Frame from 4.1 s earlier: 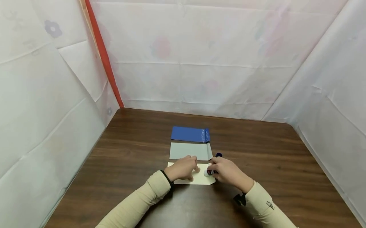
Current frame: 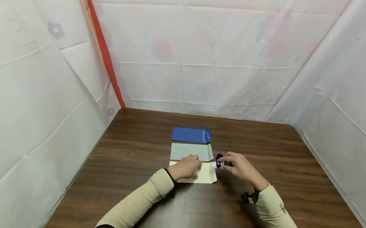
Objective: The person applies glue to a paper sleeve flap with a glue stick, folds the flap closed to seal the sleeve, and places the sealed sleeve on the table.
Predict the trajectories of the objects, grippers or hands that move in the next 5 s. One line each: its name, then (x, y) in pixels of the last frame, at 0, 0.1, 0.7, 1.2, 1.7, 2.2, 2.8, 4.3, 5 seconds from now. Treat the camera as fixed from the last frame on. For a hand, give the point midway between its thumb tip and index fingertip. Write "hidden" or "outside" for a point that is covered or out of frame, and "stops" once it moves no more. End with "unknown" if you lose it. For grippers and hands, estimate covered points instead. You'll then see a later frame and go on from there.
glue stick: (222, 164) (223, 163) (225, 161) (227, 160) (230, 160) (234, 159) stops
left hand: (193, 176) (193, 176) (193, 175) (197, 174) (199, 171) (203, 171) (204, 172) (200, 176) (201, 175)
right hand: (214, 166) (216, 165) (218, 162) (220, 161) (222, 161) (227, 160) stops

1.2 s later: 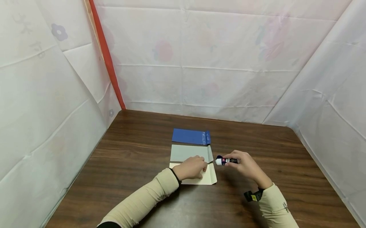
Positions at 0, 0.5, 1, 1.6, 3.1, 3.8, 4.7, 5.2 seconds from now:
glue stick: (227, 161) (229, 161) (234, 160) (235, 161) (233, 161) stops
left hand: (197, 175) (199, 173) (203, 172) (204, 173) (200, 177) (201, 177) (202, 175) (204, 180)
right hand: (220, 162) (222, 162) (227, 161) (228, 162) (226, 162) stops

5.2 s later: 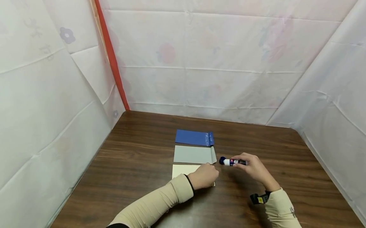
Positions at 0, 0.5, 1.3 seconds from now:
left hand: (207, 181) (207, 174) (208, 173)

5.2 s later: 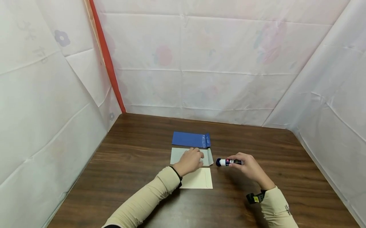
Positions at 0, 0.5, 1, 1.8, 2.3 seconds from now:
left hand: (198, 161) (194, 159) (191, 160) (188, 161) (190, 158)

